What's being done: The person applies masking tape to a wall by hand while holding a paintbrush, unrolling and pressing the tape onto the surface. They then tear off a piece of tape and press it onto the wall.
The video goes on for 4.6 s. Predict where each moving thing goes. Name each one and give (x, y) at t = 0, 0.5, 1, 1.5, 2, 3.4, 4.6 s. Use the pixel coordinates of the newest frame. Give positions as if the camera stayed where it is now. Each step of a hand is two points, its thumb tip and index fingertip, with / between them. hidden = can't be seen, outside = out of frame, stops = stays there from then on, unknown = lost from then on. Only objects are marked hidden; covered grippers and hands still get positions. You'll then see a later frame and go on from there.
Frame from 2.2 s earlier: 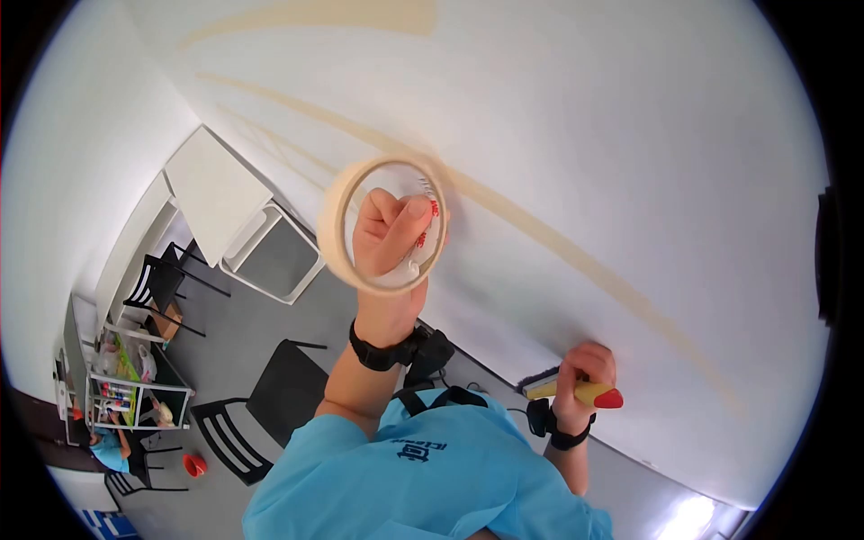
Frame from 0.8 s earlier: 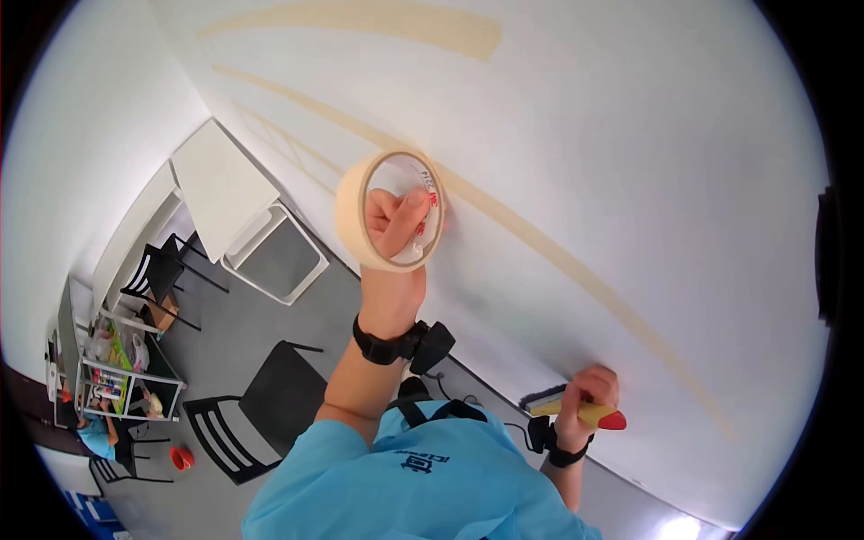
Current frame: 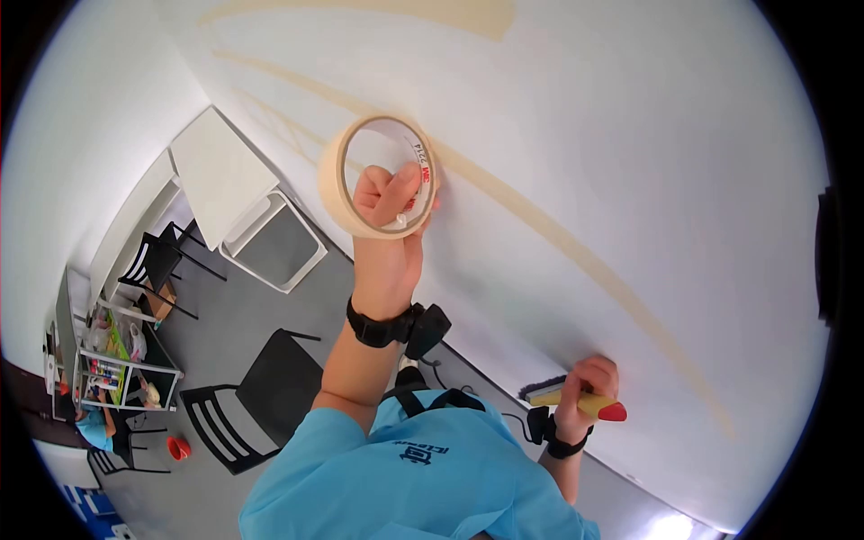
roll of beige masking tape: (379, 175) (369, 169) (401, 195) (424, 210) (447, 236) (469, 256) (512, 288)
left hand: (409, 163)/(401, 190) (393, 154)/(387, 180) (424, 178)/(406, 205) (452, 190)/(434, 214) (469, 209)/(440, 230) (491, 228)/(458, 249) (528, 259)/(505, 259)

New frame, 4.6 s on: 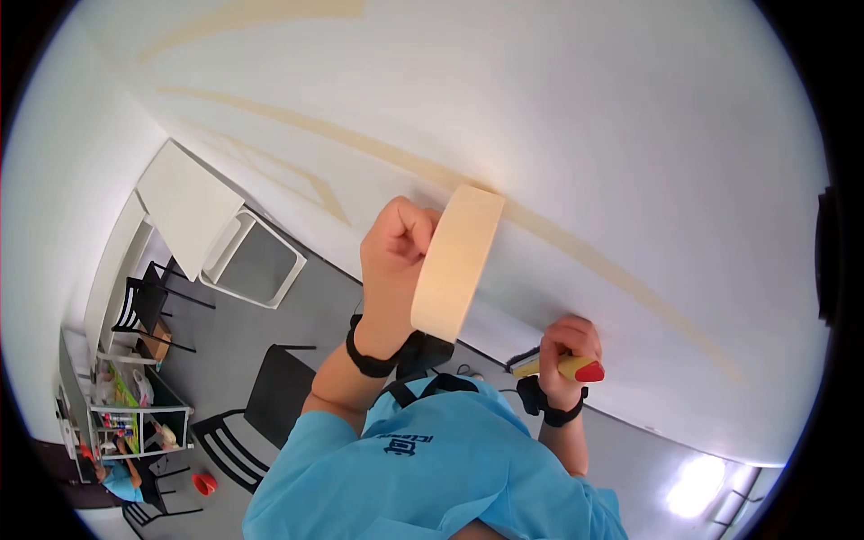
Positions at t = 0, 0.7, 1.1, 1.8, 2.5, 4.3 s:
roll of beige masking tape: (456, 263) (481, 272) (479, 301) (486, 309) (519, 307) (557, 310)
left hand: (467, 230)/(443, 234) (475, 238)/(437, 246) (482, 243)/(445, 252) (491, 251)/(446, 259) (508, 259)/(458, 266) (560, 256)/(535, 247)

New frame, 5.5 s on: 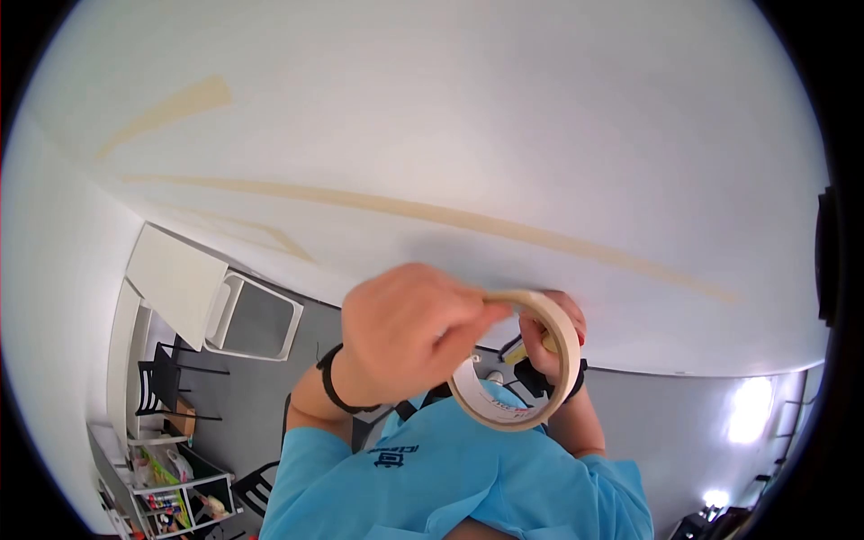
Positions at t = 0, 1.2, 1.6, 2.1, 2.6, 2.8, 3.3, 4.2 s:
roll of beige masking tape: (514, 359) (509, 335) (524, 331) (515, 337) (522, 335) (536, 346) (582, 314) (588, 348)
yellow paintbrush with red tip: (537, 346) (561, 376) (571, 377) (566, 381) (575, 373) (599, 377) (625, 377) (623, 388)
left hand: (488, 296)/(467, 303) (483, 318)/(482, 312) (479, 330)/(465, 304) (481, 325)/(492, 322) (494, 319)/(504, 312) (518, 302)/(530, 287) (562, 261)/(549, 262) (558, 289)/(545, 293)
right hand: (522, 312)/(528, 310) (521, 373)/(526, 324) (546, 378)/(552, 325) (525, 378)/(533, 329) (551, 374)/(560, 314) (575, 388)/(583, 335) (604, 387)/(629, 315) (605, 409)/(630, 360)

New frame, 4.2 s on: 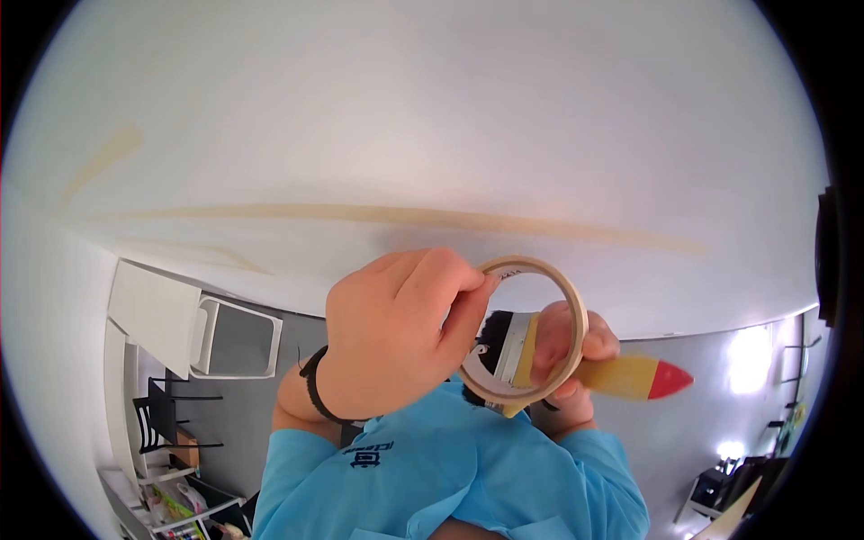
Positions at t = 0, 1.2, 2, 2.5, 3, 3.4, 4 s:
roll of beige masking tape: (518, 329) (466, 295) (455, 293) (448, 294) (438, 328) (461, 350) (484, 340)
yellow paintbrush with red tip: (570, 370) (525, 357) (506, 366) (509, 365) (487, 399) (524, 391) (534, 366)
left hand: (475, 269)/(457, 275) (439, 244)/(419, 250) (433, 235)/(403, 243) (422, 239)/(399, 250) (419, 272)/(398, 242) (433, 303)/(437, 289) (412, 308)/(432, 284)
right hand: (553, 395)/(571, 338) (501, 365)/(522, 310) (468, 367)/(506, 294) (475, 334)/(485, 315) (436, 383)/(444, 389) (491, 398)/(498, 389) (551, 366)/(551, 329)

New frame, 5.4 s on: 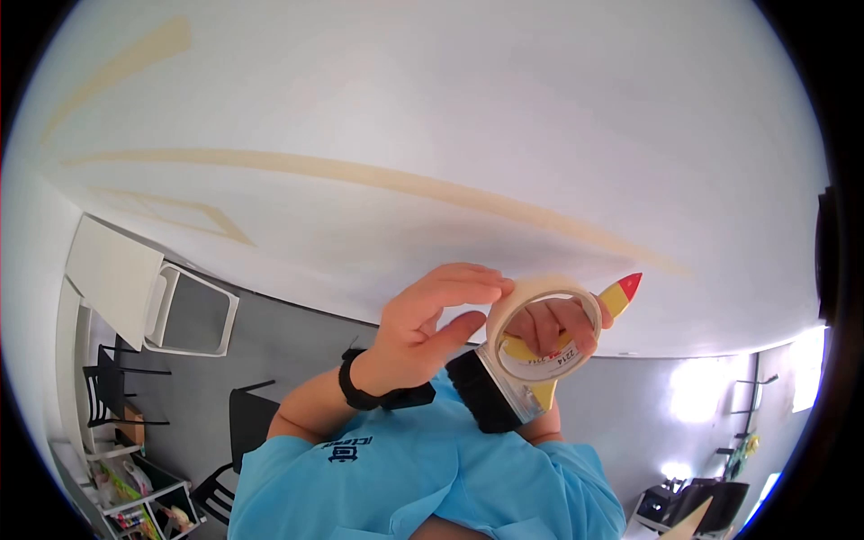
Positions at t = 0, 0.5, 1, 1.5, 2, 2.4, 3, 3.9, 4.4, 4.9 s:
roll of beige masking tape: (543, 329) (490, 311) (459, 292) (452, 291) (531, 277) (567, 322) (558, 303) (523, 312) (497, 273) (476, 271)
yellow paintbrush with red tip: (551, 354) (538, 345) (525, 350) (528, 350) (557, 327) (558, 325) (553, 324) (545, 324) stops
left hand: (476, 316)/(495, 295) (459, 280)/(435, 258) (432, 241)/(412, 223) (443, 235)/(429, 212) (508, 229)/(507, 209) (530, 298)/(562, 301) (519, 269)/(537, 272) (512, 282)/(516, 288) (468, 241)/(458, 239) (448, 238)/(432, 232)
right hand: (595, 328)/(606, 327) (549, 355)/(566, 313) (494, 355)/(521, 317) (490, 337)/(499, 315) (533, 303)/(545, 293) (534, 298)/(530, 299) (526, 297)/(530, 295) (528, 299)/(536, 290) stops

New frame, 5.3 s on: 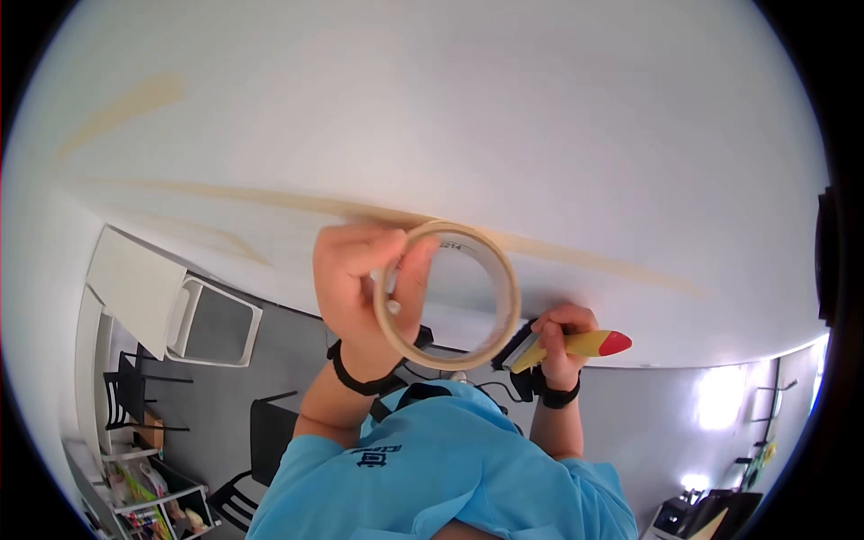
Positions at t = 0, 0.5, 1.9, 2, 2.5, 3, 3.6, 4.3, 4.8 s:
roll of beige masking tape: (447, 294) (410, 289) (337, 269) (330, 266) (321, 261) (313, 266) (280, 297) (263, 273) (262, 278)
left hand: (426, 244)/(398, 236) (396, 235)/(363, 227) (330, 227)/(299, 227) (326, 216)/(286, 205) (304, 218)/(269, 215) (287, 230)/(257, 236) (263, 244)/(233, 247) (239, 233)/(214, 243) (241, 242)/(209, 252)

